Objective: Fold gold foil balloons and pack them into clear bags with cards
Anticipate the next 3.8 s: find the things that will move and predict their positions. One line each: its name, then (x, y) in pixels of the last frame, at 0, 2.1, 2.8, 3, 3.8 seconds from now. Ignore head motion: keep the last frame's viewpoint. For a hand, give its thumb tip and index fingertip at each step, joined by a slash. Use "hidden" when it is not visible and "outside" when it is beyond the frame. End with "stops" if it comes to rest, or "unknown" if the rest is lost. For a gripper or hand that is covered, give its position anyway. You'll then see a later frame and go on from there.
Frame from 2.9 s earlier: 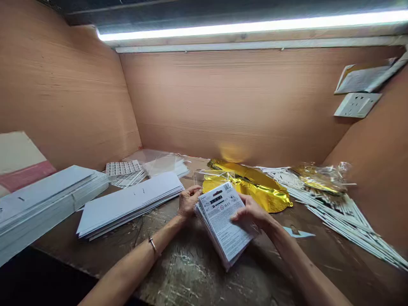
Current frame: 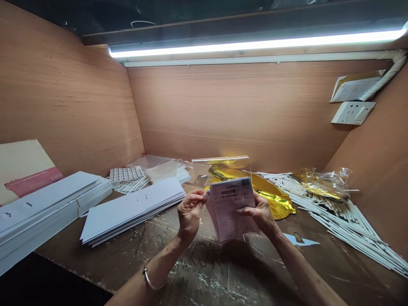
stack of printed cards in a clear bag: (231, 209) (221, 209) (219, 206) (219, 206) (209, 198)
left hand: (206, 202)/(204, 203) (213, 216)/(212, 200) (213, 218)/(215, 209) (213, 219)/(215, 209) (201, 193)/(197, 192)
right hand: (240, 210)/(240, 196) (232, 221)/(227, 209) (229, 219)/(228, 217) (230, 217)/(227, 215) (218, 192)/(219, 193)

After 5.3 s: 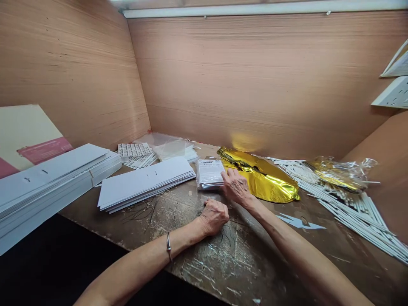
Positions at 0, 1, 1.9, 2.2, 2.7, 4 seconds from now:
left hand: (220, 212)/(219, 211) (222, 177)/(220, 169) unknown
right hand: (224, 183)/(224, 179) (236, 201)/(234, 204) (258, 214)/(257, 218) (235, 206)/(231, 205) (238, 207)/(234, 209) (300, 171)/(294, 162)

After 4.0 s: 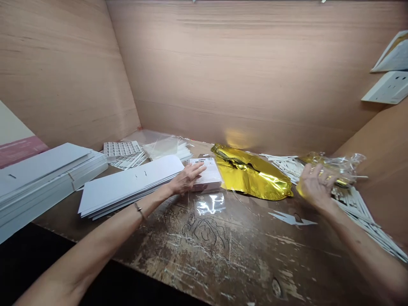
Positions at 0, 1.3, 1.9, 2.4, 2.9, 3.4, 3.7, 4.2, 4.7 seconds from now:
stack of printed cards in a clear bag: (206, 173) (208, 179) (206, 182) (204, 186) (207, 189) (209, 182) (155, 184) hidden hidden
left hand: (199, 176)/(206, 167) (193, 189)/(200, 191) (183, 182)/(187, 183) (188, 186)/(188, 185) (190, 193)/(188, 194) (193, 202)/(196, 190) (125, 222)/(132, 204) unknown
right hand: (292, 166)/(287, 158) (235, 184)/(228, 188) (222, 179)/(222, 188) (217, 190)/(223, 191) (226, 201)/(230, 200) (229, 197)/(229, 195) (195, 184)/(187, 188) outside (165, 256)/(160, 258)

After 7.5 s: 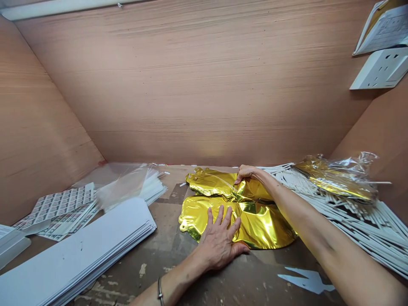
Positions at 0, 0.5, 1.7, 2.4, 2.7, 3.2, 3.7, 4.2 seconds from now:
right hand: (237, 184)/(240, 178) (232, 187)/(232, 182) (232, 198)/(233, 198) (227, 217)/(224, 215) (216, 218)/(215, 217) unknown

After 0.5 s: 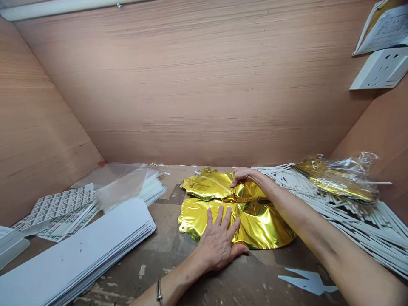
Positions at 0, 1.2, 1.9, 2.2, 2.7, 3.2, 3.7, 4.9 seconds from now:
pile of gold foil balloons: (235, 210) (235, 210) (235, 210) (235, 210) (235, 210) (235, 210) (235, 210) (229, 197)
right hand: (231, 188)/(232, 183) (232, 199)/(233, 198) (226, 218)/(223, 216) (216, 218)/(215, 218) unknown

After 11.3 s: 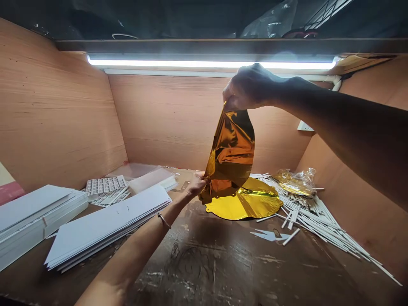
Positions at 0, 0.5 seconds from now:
single gold foil balloon: (229, 155) (236, 177)
left hand: (209, 180)/(210, 182) (198, 182)/(199, 182)
right hand: (230, 105)/(228, 103) (245, 133)/(250, 130)

